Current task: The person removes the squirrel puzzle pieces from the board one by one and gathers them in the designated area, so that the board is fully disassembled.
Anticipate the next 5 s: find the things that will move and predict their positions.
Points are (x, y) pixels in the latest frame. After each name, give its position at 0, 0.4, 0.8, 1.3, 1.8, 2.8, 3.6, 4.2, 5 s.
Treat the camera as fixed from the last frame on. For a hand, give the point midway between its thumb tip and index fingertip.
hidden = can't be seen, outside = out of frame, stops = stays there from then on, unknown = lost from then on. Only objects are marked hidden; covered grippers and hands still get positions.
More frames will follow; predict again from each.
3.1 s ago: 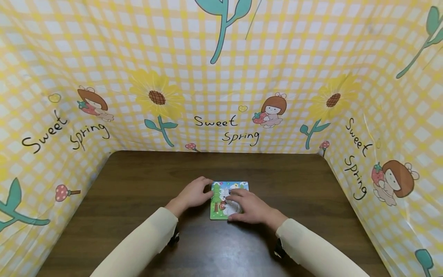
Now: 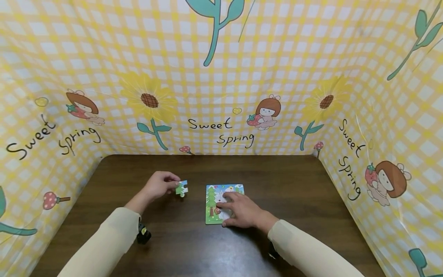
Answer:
green treetop and sky corner puzzle piece: (181, 188) (161, 192) (156, 194) stops
blue sky puzzle piece: (225, 190) (225, 190) (225, 190) (225, 190) (225, 190) (225, 190) (226, 190) (227, 190) (194, 184)
left hand: (173, 182) (154, 186) (150, 188) (150, 188) (174, 181) (216, 188) (213, 187) (216, 187) (184, 179)
right hand: (212, 212) (213, 212) (212, 212) (213, 212) (214, 213) (226, 212) stops

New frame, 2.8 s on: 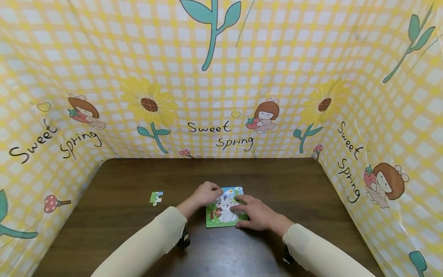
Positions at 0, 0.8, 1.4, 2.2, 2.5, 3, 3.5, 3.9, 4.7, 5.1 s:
blue sky puzzle piece: (226, 193) (225, 193) (226, 192) (194, 187) (178, 191) (176, 196) stops
left hand: (216, 191) (213, 190) (215, 190) (183, 182) (169, 187) (166, 192) (166, 192) (170, 190) (221, 188) (225, 190)

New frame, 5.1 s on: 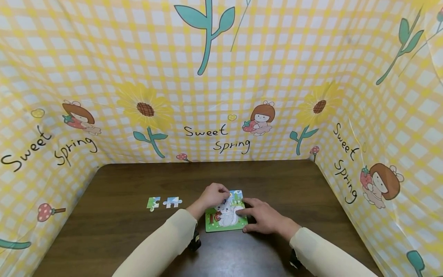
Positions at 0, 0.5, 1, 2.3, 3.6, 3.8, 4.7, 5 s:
sun and small trees corner puzzle piece: (236, 198) (236, 198) (236, 198) (220, 189) (194, 199) (192, 197) stops
left hand: (222, 194) (223, 194) (224, 194) (210, 184) (185, 194) (186, 193) (205, 206) (206, 206)

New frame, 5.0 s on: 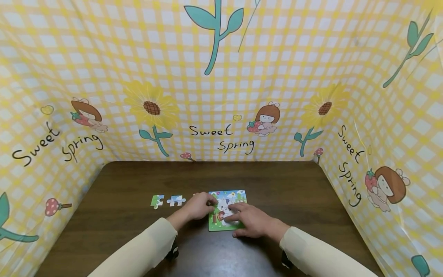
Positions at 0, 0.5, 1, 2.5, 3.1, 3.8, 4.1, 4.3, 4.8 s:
tree and acorn puzzle piece: (217, 211) (217, 211) (218, 210) (217, 209) (219, 209) (219, 208) (219, 206) (215, 201) (185, 206)
left hand: (209, 205) (210, 203) (210, 204) (207, 201) (209, 204) (209, 204) (208, 201) (205, 196) (175, 199)

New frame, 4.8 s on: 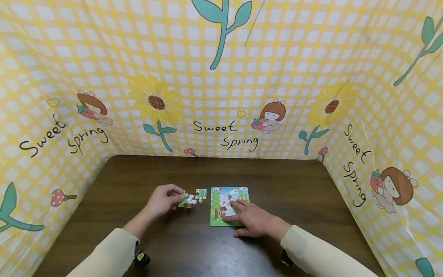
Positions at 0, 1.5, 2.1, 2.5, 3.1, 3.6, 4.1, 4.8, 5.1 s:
tree and acorn puzzle piece: (188, 201) (156, 216) stops
squirrel face puzzle piece: (228, 205) (228, 205) (228, 205) (228, 205) (228, 205) (231, 205) (232, 205) (206, 215) (184, 215)
left hand: (178, 194) (147, 209) (180, 194) (212, 196) (220, 198) (221, 197) (226, 197) (201, 205) (178, 207)
right hand: (220, 224) (220, 224) (222, 223) (232, 221) (232, 221) unknown

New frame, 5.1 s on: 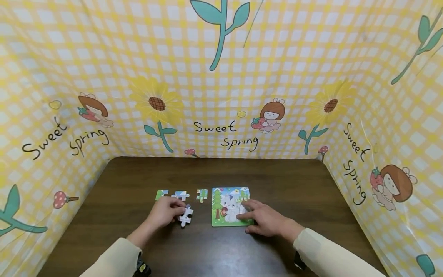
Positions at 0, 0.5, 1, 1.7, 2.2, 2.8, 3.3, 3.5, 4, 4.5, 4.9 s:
squirrel tail puzzle piece: (242, 208) (242, 208) (242, 208) (242, 208) (242, 208) (242, 208) (242, 208) (242, 208) (244, 206) (244, 206) (233, 205)
left hand: (179, 208) (170, 208) (170, 208) (190, 198) (222, 198) (231, 199) (231, 200) (232, 199) (232, 200) (233, 199) (221, 197)

